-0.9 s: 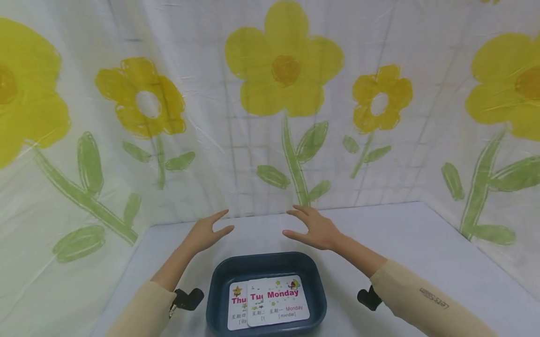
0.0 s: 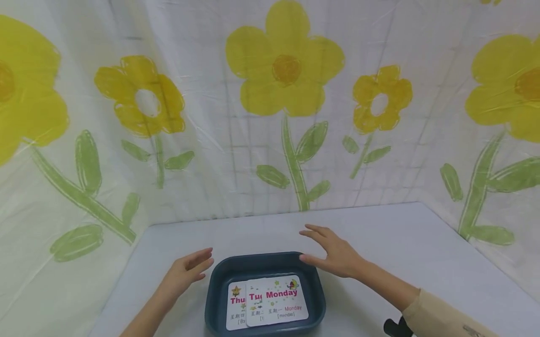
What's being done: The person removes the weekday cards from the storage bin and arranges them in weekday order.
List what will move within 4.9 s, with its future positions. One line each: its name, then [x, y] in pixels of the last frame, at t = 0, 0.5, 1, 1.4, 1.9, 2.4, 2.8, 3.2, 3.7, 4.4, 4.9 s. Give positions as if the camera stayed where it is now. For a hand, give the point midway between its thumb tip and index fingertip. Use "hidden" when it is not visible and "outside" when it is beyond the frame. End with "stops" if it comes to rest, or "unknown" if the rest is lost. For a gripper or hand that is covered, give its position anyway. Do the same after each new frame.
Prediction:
Monday flashcard: [284, 300] [284, 300] [284, 300] [284, 300] [284, 300] [284, 299] [282, 297] [279, 296] [279, 293] [283, 276] [294, 265]
left hand: [210, 255] [211, 277] [209, 284] [210, 286] [209, 290] stops
right hand: [297, 245] [288, 260] [271, 288] [270, 300] [269, 304] [269, 302] [267, 300] [265, 300] [263, 297] [271, 282] [283, 271]

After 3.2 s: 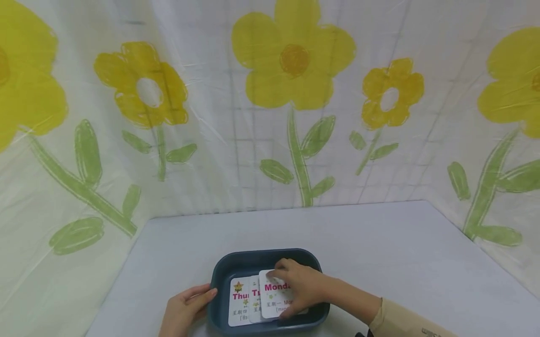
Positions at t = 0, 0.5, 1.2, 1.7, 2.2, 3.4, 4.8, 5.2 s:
Monday flashcard: [283, 293] [283, 290] [288, 273] [299, 262] [319, 248] [333, 240] [327, 241] [327, 241]
right hand: [268, 297] [267, 295] [275, 280] [288, 268] [306, 253] [323, 246] [317, 246] [317, 246]

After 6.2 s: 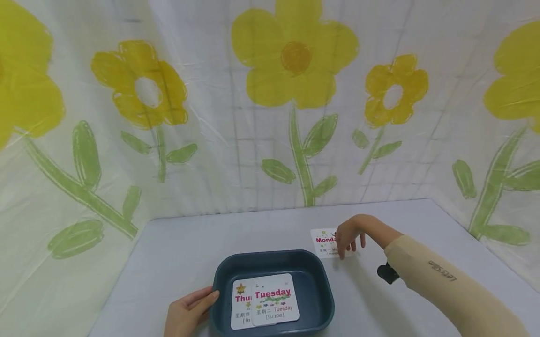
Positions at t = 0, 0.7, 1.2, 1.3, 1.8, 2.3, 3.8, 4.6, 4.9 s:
right hand: [337, 257] [321, 253] [293, 271] [287, 276] [269, 290] [258, 298] [259, 308] stops

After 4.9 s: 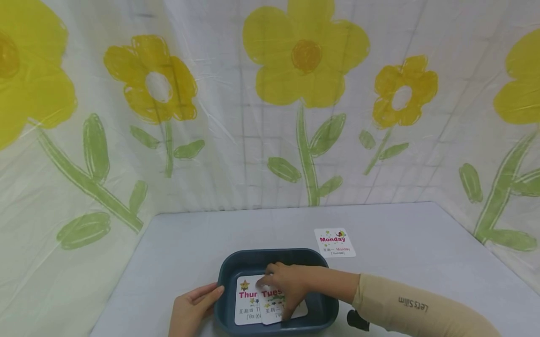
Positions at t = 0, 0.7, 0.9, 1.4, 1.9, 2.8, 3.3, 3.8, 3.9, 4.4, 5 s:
Tuesday flashcard: [280, 298] [280, 297] [280, 297] [279, 295] [280, 296] [279, 296] [280, 288] [287, 278] [290, 274] [308, 261] [340, 251]
right hand: [264, 305] [265, 304] [265, 303] [264, 303] [265, 304] [262, 300] [265, 292] [273, 282] [276, 278] [296, 265] [328, 255]

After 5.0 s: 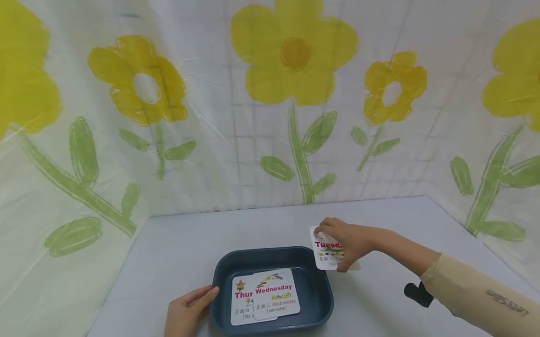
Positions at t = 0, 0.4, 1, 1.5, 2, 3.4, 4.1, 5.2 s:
Tuesday flashcard: [333, 248] [343, 245] [356, 241] [361, 238] stops
right hand: [322, 252] [330, 250] [345, 246] [353, 245] [353, 241] [354, 241] [372, 247] [341, 246]

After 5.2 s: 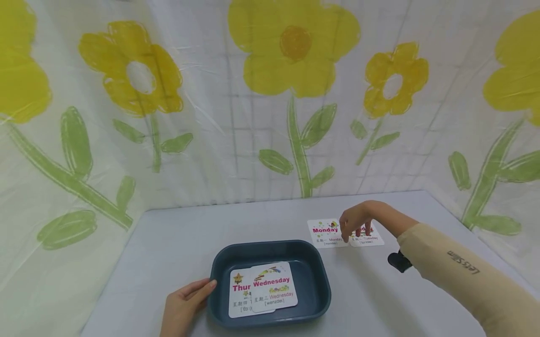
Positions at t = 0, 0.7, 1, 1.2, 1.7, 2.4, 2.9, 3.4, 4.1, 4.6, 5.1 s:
Wednesday flashcard: [273, 286] [273, 286] [273, 286] [273, 286] [273, 286] [273, 287] [273, 287] [271, 283] [280, 279] [296, 268] [314, 260]
right hand: [339, 240] [302, 245] [285, 252] [276, 260] [270, 282] [263, 291] [262, 294] [262, 290] [272, 287] [289, 276] [307, 267]

